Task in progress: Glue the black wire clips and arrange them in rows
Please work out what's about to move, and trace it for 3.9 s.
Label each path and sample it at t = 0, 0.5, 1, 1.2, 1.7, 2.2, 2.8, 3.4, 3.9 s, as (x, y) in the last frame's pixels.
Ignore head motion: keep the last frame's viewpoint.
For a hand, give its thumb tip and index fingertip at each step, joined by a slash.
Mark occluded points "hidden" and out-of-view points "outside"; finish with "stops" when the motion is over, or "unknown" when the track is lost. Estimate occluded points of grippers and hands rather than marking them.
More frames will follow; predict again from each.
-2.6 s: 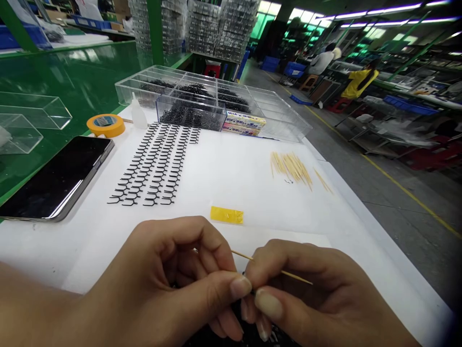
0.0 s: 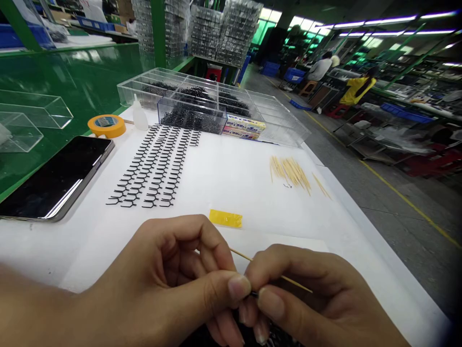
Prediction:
wooden toothpick: (272, 272) (277, 274) (281, 273) (277, 269) (280, 271) (276, 271) (275, 275) (273, 278) (264, 257)
left hand: (261, 307)/(238, 286) (258, 322)/(237, 293) (244, 290)/(243, 280) unknown
right hand: (248, 292)/(249, 313) (254, 297)/(250, 305) (257, 290)/(248, 297) (258, 297)/(252, 301) (264, 305)/(260, 298) (256, 280)/(252, 285) (246, 288)/(246, 297) (242, 294)/(248, 299) (252, 274)/(249, 279)

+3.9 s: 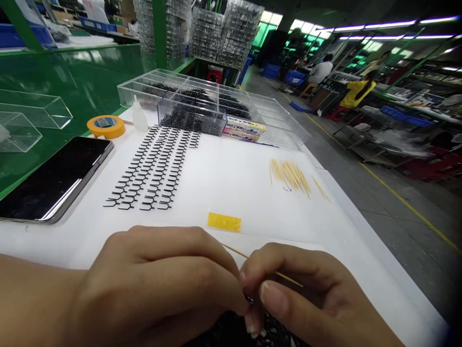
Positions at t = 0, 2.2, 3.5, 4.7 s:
wooden toothpick: (263, 265) (284, 224) (253, 221) (241, 235)
black Y-shaped wire clip: (250, 300) (97, 209) (218, 255) (218, 255)
right hand: (250, 282)/(247, 287) (261, 213)/(239, 214) (250, 209)/(244, 230) (244, 217)/(235, 245)

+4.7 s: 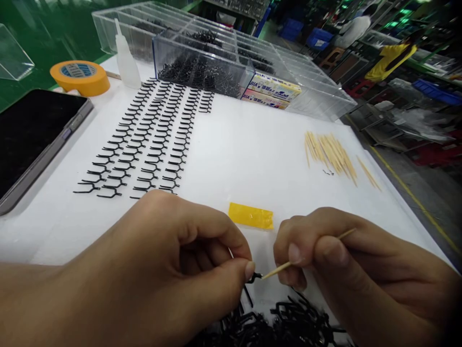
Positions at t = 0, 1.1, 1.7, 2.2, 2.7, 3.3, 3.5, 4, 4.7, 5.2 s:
wooden toothpick: (307, 255) (311, 262) (310, 260) (317, 259) (315, 262) (312, 260) (312, 261) (326, 257) (318, 261) (317, 262)
black Y-shaped wire clip: (253, 277) (259, 282) (259, 282) (260, 286) (256, 281) (254, 280) (254, 280) (259, 277) (263, 281) (262, 281)
left hand: (254, 265)/(254, 289) (232, 270)/(252, 292) (237, 273)/(251, 296) (242, 275)/(251, 286) (251, 267)/(255, 289) (246, 266)/(251, 291) (247, 264)/(250, 288) (246, 273)/(259, 285) (241, 267)/(259, 294) (241, 270)/(260, 291)
right hand: (314, 226)/(289, 268) (315, 233)/(301, 279) (312, 226)/(297, 268) (346, 244)/(303, 263) unknown

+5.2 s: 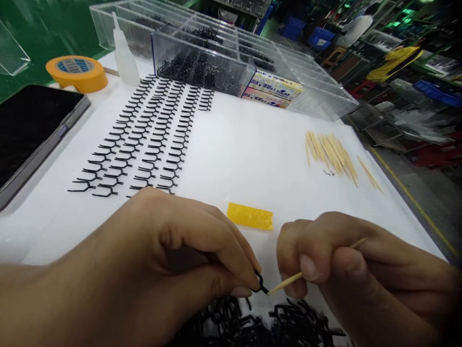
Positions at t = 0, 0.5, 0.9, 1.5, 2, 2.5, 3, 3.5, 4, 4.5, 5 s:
wooden toothpick: (318, 266) (317, 268) (318, 210) (303, 212) (322, 257) (317, 261) (324, 216) (330, 253) (318, 263) (318, 261) hidden
black Y-shaped wire clip: (261, 284) (260, 284) (258, 281) (259, 281) (259, 280) (258, 279) (259, 280) (258, 279) (257, 279) (258, 278) (261, 268)
left hand: (239, 273)/(258, 294) (237, 269)/(263, 299) (236, 269)/(252, 292) (236, 266)/(257, 293) (240, 270)/(260, 298) (235, 270)/(257, 295) (239, 273)/(260, 298) (245, 272)/(258, 298) (244, 272)/(261, 297) (241, 267)/(260, 294) (253, 281)/(282, 293)

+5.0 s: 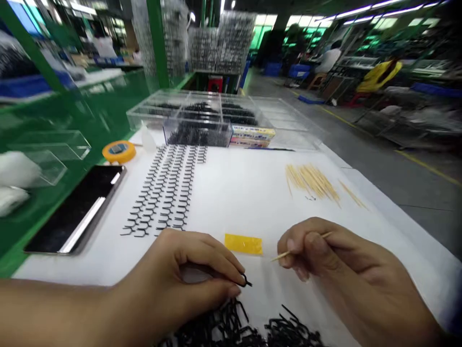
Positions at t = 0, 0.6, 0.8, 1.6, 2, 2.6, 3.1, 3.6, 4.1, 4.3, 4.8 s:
wooden toothpick: (301, 247) (331, 244) (333, 249) (329, 252) (328, 251) (326, 252) (321, 254) (317, 252) (318, 256) (327, 260) (306, 259)
black Y-shaped wire clip: (245, 281) (203, 158) (200, 162) stops
left hand: (236, 288)/(251, 292) (204, 156)/(203, 153) (201, 158)/(201, 152) (193, 157)/(194, 152) (197, 171)/(203, 159) (190, 172)/(198, 158) (200, 159)/(201, 148) (199, 161)/(202, 149) (200, 161)/(202, 149) (199, 156)/(199, 146) (222, 288)/(224, 274)
right hand: (299, 228)/(287, 256) (328, 224)/(312, 253) (332, 229)/(313, 258) (323, 233)/(313, 264) (319, 230)/(310, 260) (316, 231)/(306, 261) (316, 233)/(307, 262) (312, 230)/(302, 259) (317, 236)/(304, 263) (336, 236)/(298, 255) (305, 239)/(292, 262)

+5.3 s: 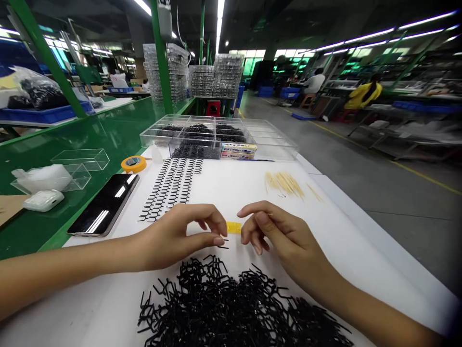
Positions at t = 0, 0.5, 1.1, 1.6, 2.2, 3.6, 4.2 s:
wooden toothpick: (255, 224) (252, 227) (245, 242) (240, 247) stops
black Y-shaped wire clip: (222, 243) (231, 253) (232, 266) (232, 271) (232, 273) (233, 279) (233, 277)
left hand: (225, 240)/(230, 241) (229, 246)/(227, 240) (230, 276)/(226, 262) (226, 284)/(226, 269) (235, 279)/(225, 276) (228, 296)/(222, 280) (231, 289)/(224, 273)
right hand: (254, 211)/(240, 217) (234, 238)/(230, 252) (225, 263)/(224, 269) (222, 263)/(223, 276) (225, 267)/(227, 276) (228, 274)/(230, 287) (228, 271)/(229, 281)

